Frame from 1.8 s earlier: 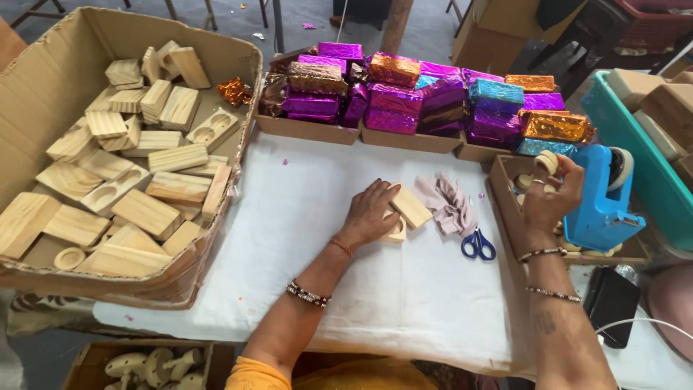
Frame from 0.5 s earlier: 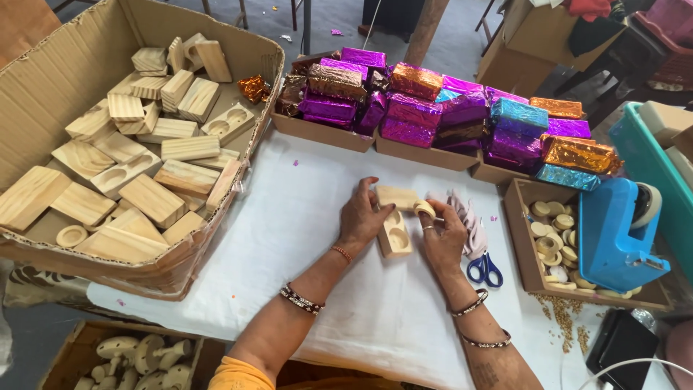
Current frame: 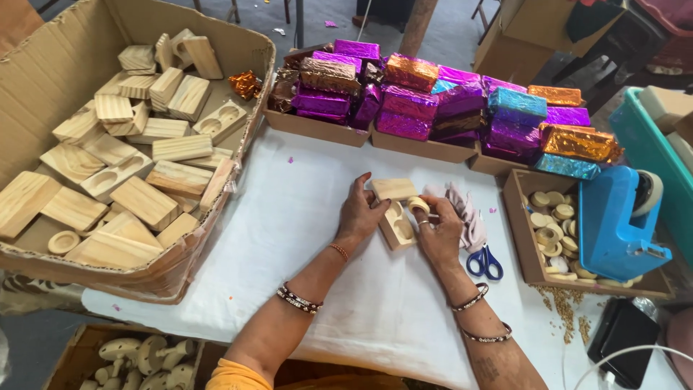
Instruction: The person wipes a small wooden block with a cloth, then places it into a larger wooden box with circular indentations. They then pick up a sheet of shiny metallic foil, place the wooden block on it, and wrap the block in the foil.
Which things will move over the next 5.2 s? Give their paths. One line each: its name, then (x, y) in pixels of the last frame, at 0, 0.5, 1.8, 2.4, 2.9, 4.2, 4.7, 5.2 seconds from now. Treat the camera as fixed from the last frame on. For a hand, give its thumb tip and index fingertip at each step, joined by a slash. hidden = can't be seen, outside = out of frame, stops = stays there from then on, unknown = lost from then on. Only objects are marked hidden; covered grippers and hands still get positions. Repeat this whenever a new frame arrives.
small round wooden insert: (417, 203) (409, 205) (395, 208) (388, 201) (388, 201) hidden hidden hidden
small wooden ring: (420, 207) (415, 209) (406, 216) (409, 216) (393, 220) hidden hidden hidden
left hand: (388, 202)/(368, 174) (390, 204)/(374, 175) (388, 202)/(378, 177) (382, 197)/(368, 170) (376, 196)/(365, 171) (389, 202)/(379, 175) (381, 191)/(378, 169) (392, 200)/(388, 190)
right hand: (416, 208)/(420, 197) (412, 210)/(414, 196) (410, 223)/(403, 208) (410, 213)/(414, 204) (396, 221)/(400, 213) (408, 211)/(412, 200) (398, 224)/(413, 194) (402, 223)/(402, 201)

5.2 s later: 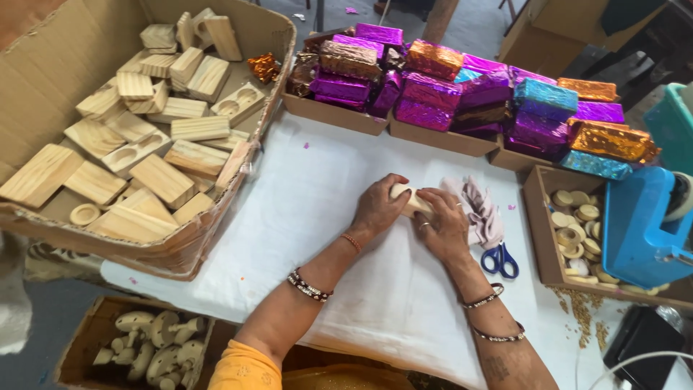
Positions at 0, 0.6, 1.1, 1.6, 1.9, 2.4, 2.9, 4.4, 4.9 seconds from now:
cardboard box of foil scraps: hidden outside outside outside outside outside outside (124, 375) (124, 375)
left hand: (409, 192)/(405, 182) (411, 193)/(407, 181) (383, 209)/(385, 195) outside outside outside outside (204, 348)/(179, 350) (173, 323)/(171, 320)
right hand: (418, 217)/(419, 194) (439, 197)/(438, 186) (459, 181)/(445, 189) (461, 177)/(454, 185) stops

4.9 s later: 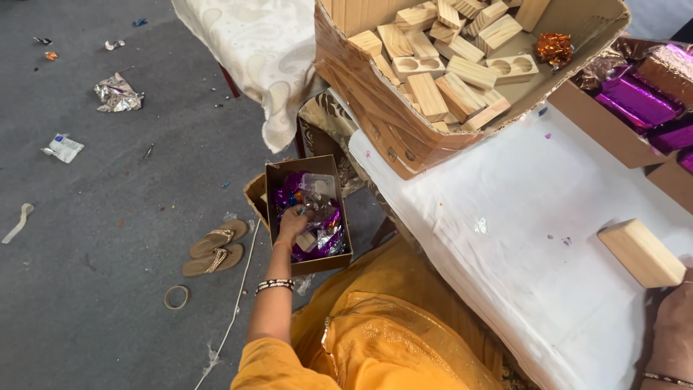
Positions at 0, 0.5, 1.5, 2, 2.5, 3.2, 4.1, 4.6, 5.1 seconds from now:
blue and silver foil sheet: (314, 206) (311, 190) (398, 256) (456, 289) (574, 277) (623, 269) (633, 244) (589, 240) (644, 278)
left hand: (312, 212)/(311, 210) (302, 199)/(300, 191) (389, 271)/(395, 267) (470, 270)/(462, 263) (619, 248)/(622, 230) (605, 251)/(618, 240) (595, 216)/(595, 223) (593, 236)/(586, 225) (611, 235)/(606, 227)

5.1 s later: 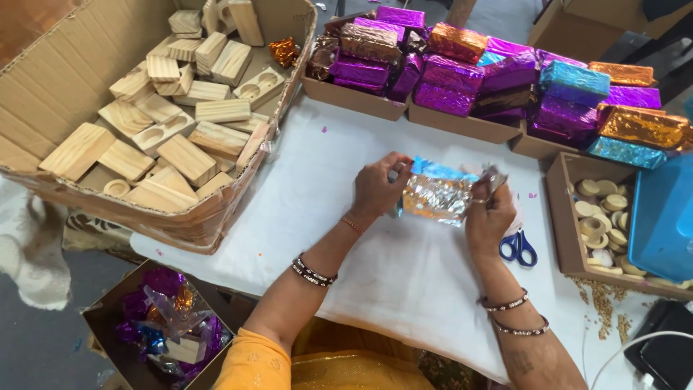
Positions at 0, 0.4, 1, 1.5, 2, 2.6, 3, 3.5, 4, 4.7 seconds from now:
wooden block box with swivel lid: (430, 192) (430, 192) (430, 192) (430, 192) (425, 184) (420, 177) (430, 169) (432, 164) stops
blue and silver foil sheet: (442, 193) (471, 180) (481, 171) (467, 170) (437, 196) outside outside outside stops
left hand: (413, 168)/(409, 162) (424, 188)/(422, 160) (424, 206)/(439, 171) (408, 182)/(415, 160) (435, 188)/(438, 167) (193, 276)/(181, 272) (226, 308)/(221, 304) (245, 313)/(243, 308) (168, 294)/(157, 293) (156, 280)/(143, 273)
right hand: (477, 182)/(476, 184) (503, 172)/(496, 174) (519, 173)/(514, 167) (504, 176)/(501, 176) (450, 196)/(453, 192) (443, 184)/(448, 184) (450, 180)/(455, 183) (457, 177)/(458, 180) stops

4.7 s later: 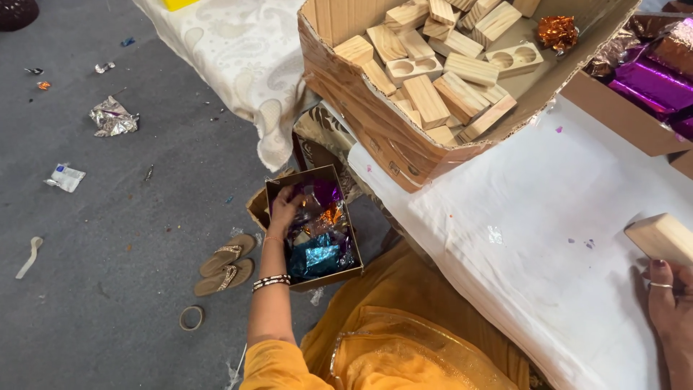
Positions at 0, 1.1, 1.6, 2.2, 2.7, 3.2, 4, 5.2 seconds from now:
left hand: (302, 196)/(294, 185) (324, 247)/(310, 248) (330, 255)/(336, 236) (316, 251)/(312, 246) (349, 263)/(350, 233) (356, 257)/(347, 238) (325, 241)/(327, 238) (344, 240)/(335, 232)

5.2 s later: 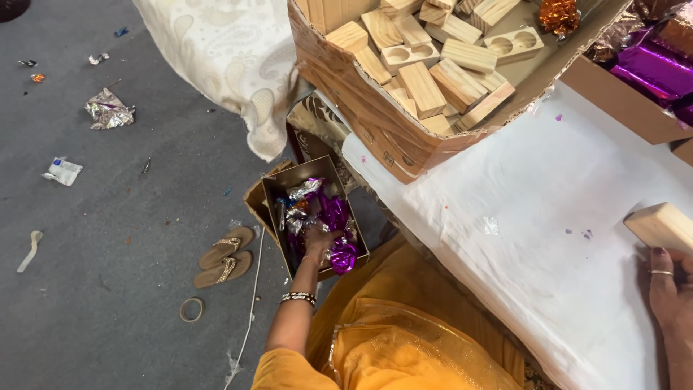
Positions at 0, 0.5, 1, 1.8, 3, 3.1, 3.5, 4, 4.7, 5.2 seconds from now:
wooden block box with swivel lid: (664, 229) (665, 229) (665, 228) (664, 228) (665, 226) (665, 226) (663, 224) (670, 246) (661, 257) outside
purple foil sheet: (338, 233) (306, 233) (322, 232) (305, 227) (326, 225) (324, 223) (343, 223) (436, 279) (573, 234) (582, 237)
left hand: (342, 231)/(333, 223) (304, 222)/(306, 217) (309, 235)/(294, 215) (331, 247)/(311, 253) (317, 222)/(316, 218) (314, 215)/(314, 212) (313, 208)/(315, 204) (473, 249)/(476, 242) (605, 204)/(609, 203) (603, 210)/(604, 207)
right hand: (662, 263)/(655, 265) (664, 263)/(659, 260) (666, 262)/(661, 261) (667, 264)/(660, 261) (667, 261)/(660, 259) (666, 261)/(660, 259) (662, 260)/(658, 258) (649, 261)/(649, 263) (659, 267)/outside outside

